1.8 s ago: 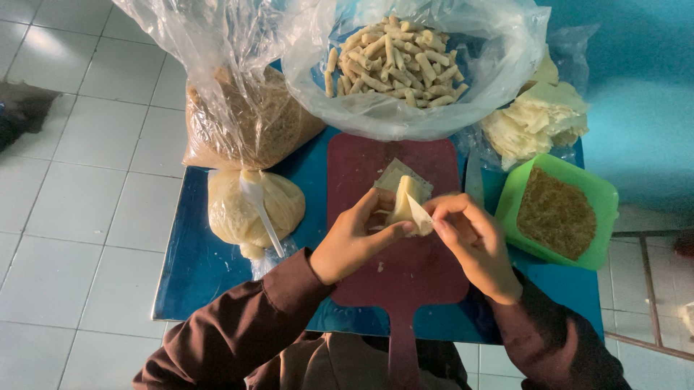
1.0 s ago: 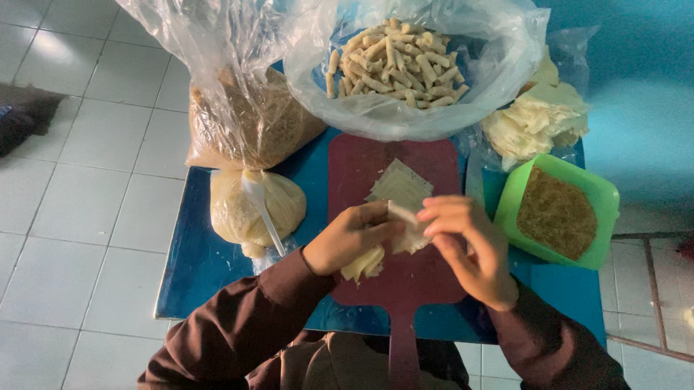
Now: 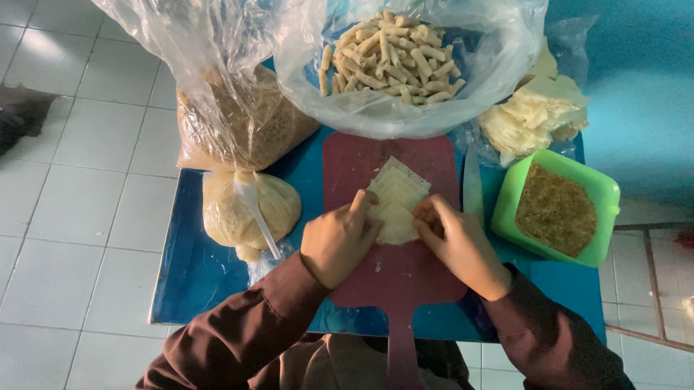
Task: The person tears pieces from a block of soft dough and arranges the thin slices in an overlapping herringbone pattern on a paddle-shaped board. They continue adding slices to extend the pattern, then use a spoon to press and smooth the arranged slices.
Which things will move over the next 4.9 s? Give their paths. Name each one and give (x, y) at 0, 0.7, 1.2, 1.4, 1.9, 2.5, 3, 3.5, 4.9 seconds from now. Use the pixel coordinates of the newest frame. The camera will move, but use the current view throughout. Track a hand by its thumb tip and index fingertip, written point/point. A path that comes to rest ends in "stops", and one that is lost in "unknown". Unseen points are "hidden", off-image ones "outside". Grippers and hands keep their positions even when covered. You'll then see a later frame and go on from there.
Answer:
folded stack of pale dough sheets: hidden hidden hidden hidden (375, 237) (409, 214) (415, 208) (413, 207) (354, 278)
left hand: (382, 225)/(370, 202) (380, 223)/(367, 204) (377, 222)/(364, 203) (378, 222)/(365, 203) (385, 218)/(379, 193) (398, 224)/(399, 203) (401, 234)/(406, 198) (405, 240)/(405, 204) (395, 246)/(399, 239)
right hand: (414, 224)/(421, 214) (415, 227)/(414, 214) (416, 226)/(416, 214) (417, 225)/(415, 213) (410, 233)/(411, 211) (436, 220)/(439, 205) (420, 235)/(422, 223) (419, 238)/(422, 228) (425, 235)/(419, 214)

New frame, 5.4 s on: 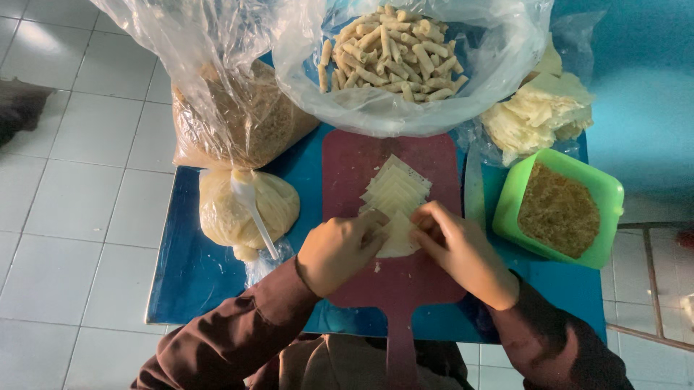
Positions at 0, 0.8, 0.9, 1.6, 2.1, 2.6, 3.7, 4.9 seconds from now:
folded stack of pale dough sheets: hidden hidden hidden (391, 229) (411, 223) (406, 214) (387, 220) (404, 237)
thin pale dough sheet: hidden hidden hidden hidden hidden hidden (443, 218) (418, 227)
left hand: (384, 236)/(382, 221) (382, 234)/(372, 213) (383, 233)/(372, 212) (376, 233)/(384, 188) (399, 232)/(402, 222) (398, 230)/(401, 221) (360, 206)/(367, 200) (406, 237)/(395, 212)
right hand: (411, 236)/(418, 222) (410, 235)/(413, 221) (410, 236)/(413, 222) (404, 256)/(405, 215) (431, 219)/(438, 200) (416, 247)/(421, 237) (486, 192)/(472, 190) (429, 233)/(425, 221)

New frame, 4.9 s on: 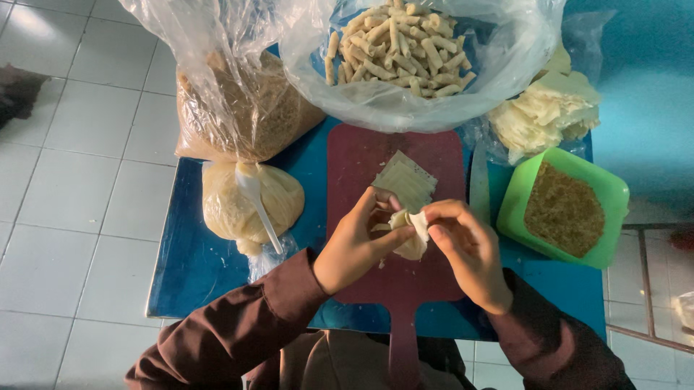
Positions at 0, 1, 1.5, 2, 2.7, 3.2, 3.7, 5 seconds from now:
folded stack of pale dough sheets: (406, 234) (401, 233) (404, 240) (392, 222) (359, 266) hidden hidden hidden
thin pale dough sheet: (420, 224) (410, 223) (423, 231) (437, 216) (409, 228) (401, 250) (394, 241) (393, 246)
left hand: (408, 234)/(397, 209) (407, 244)/(400, 208) (405, 235)/(403, 210) (373, 210)/(380, 199) (399, 229)/(410, 227) (384, 257)/(392, 234) (381, 247)/(381, 223) (384, 243)/(359, 210)
right hand: (431, 230)/(426, 218) (424, 227)/(424, 223) (437, 218)/(436, 215) (468, 195)/(462, 189) (433, 241)/(436, 216) (415, 249)/(411, 240) (410, 237)/(411, 220) (404, 243)/(408, 226)

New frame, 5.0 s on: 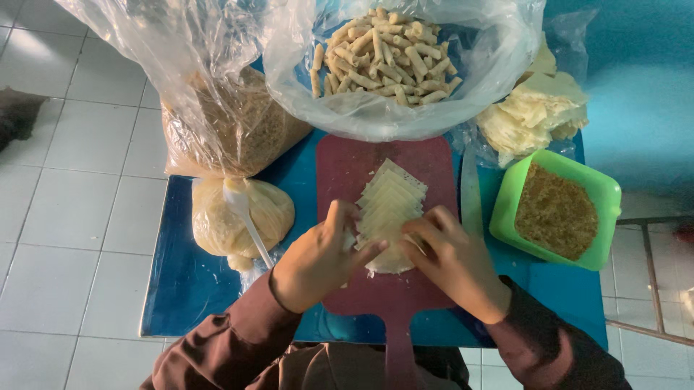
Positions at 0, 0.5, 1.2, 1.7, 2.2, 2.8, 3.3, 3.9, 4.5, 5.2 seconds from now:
folded stack of pale dough sheets: hidden (409, 238) (415, 224) (405, 233) (399, 233) (353, 260) (374, 290) hidden hidden hidden
thin pale dough sheet: hidden hidden hidden hidden (425, 249) (450, 230) (417, 262) (400, 264) (398, 261) (393, 261)
left hand: (381, 250)/(355, 217) (380, 239)/(391, 216) (397, 260)/(402, 234) (398, 251)/(395, 223) (391, 240)/(388, 212) (361, 212)/(381, 225) (405, 260)/(415, 248) (387, 265)/(387, 244) (384, 260)/(372, 231) (371, 259)/(367, 235)
right hand: (401, 249)/(405, 232) (428, 237)/(421, 221) (407, 259)/(427, 236) (420, 249)/(419, 238) (443, 238)/(434, 239) (489, 218)/(471, 215) (437, 245)/(425, 224) (421, 270)/(424, 257) (417, 263)/(425, 247) (418, 272)/(422, 260)

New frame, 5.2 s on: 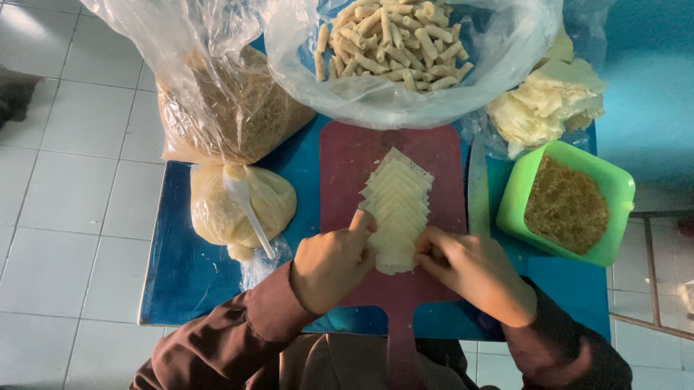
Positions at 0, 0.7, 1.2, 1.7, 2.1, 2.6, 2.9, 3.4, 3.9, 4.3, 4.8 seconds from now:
folded stack of pale dough sheets: hidden hidden hidden (396, 260) (420, 247) (407, 244) (388, 214) (391, 242) (378, 228) (396, 211) (392, 196)
torn crumpled dough sheet: hidden hidden hidden hidden hidden (427, 238) (437, 243) (428, 232) (434, 219) (532, 146) (550, 50)
left hand: (372, 249)/(369, 225) (374, 250)/(372, 226) (374, 249)/(372, 226) (379, 265)/(399, 210) (403, 247)/(411, 228) (396, 231)/(407, 228) (373, 207)/(384, 205) (411, 258)/(408, 227) (391, 237)/(395, 202) (395, 222)/(388, 190) (395, 209)/(392, 190)
right hand: (419, 263)/(423, 250) (425, 258)/(428, 247) (426, 260)/(430, 247) (417, 291)/(409, 238) (437, 247)/(438, 223) (428, 248)/(439, 234) (453, 241)/(457, 231) (446, 232)/(453, 223) (446, 226)/(448, 201) (552, 139)/(549, 117) (556, 39)/(562, 5)

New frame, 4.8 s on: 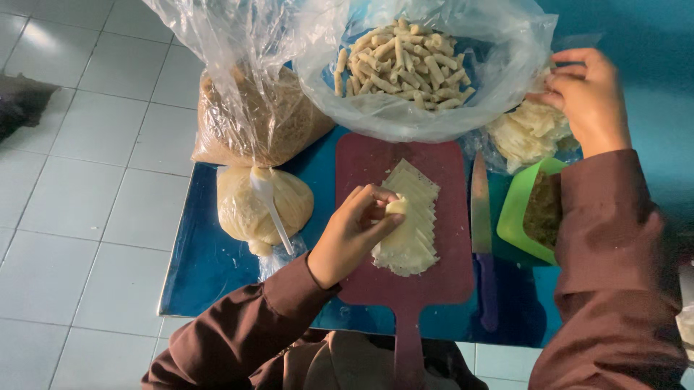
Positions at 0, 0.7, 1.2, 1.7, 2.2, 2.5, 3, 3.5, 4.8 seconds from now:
folded stack of pale dough sheets: (396, 209) (410, 211) (404, 207) (398, 221) (367, 240) (376, 267) hidden hidden (393, 267)
thin pale dough sheet: hidden hidden hidden (427, 225) (451, 211) (407, 226) (402, 277) (401, 271) hidden
left hand: (398, 222)/(395, 203) (397, 223)/(407, 195) (393, 220)/(402, 195) (389, 233)/(399, 205) (361, 211)/(386, 211) (402, 244)/(406, 234) (390, 276)/(392, 250) (390, 265)/(378, 237) (383, 272)/(403, 228)
right hand: (546, 73)/(551, 44) (423, 232)/(425, 221) (419, 239)/(419, 230) (452, 211)/(444, 211) (497, 194)/(483, 189) (441, 240)/(431, 232) (419, 272)/(422, 267) (417, 270)/(423, 256) (411, 285)/(408, 248)

